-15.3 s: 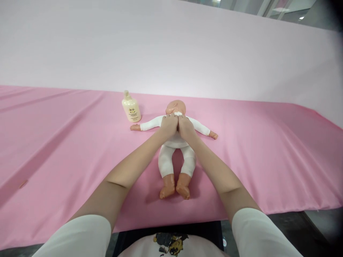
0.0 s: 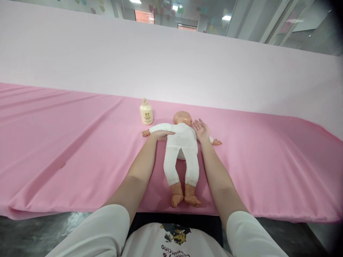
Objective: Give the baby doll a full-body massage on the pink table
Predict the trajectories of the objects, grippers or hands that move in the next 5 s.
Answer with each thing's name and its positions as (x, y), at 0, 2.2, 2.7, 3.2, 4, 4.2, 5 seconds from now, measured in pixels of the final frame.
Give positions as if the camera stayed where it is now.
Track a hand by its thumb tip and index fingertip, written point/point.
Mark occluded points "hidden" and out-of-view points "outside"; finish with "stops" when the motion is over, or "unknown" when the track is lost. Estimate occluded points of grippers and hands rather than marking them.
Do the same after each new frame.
right hand: (203, 122)/(197, 120) (187, 117)/(185, 108) (182, 124)/(184, 121) (178, 120)/(181, 116) (180, 119)/(180, 114) stops

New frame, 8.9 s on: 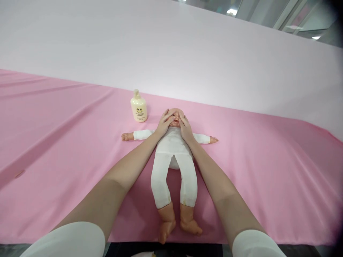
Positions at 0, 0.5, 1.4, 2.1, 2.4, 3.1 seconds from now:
left hand: (173, 117)/(174, 111) (173, 117)/(175, 112) (167, 113)/(170, 110) (174, 117)/(170, 109) (167, 112)/(170, 110) (167, 113)/(169, 110)

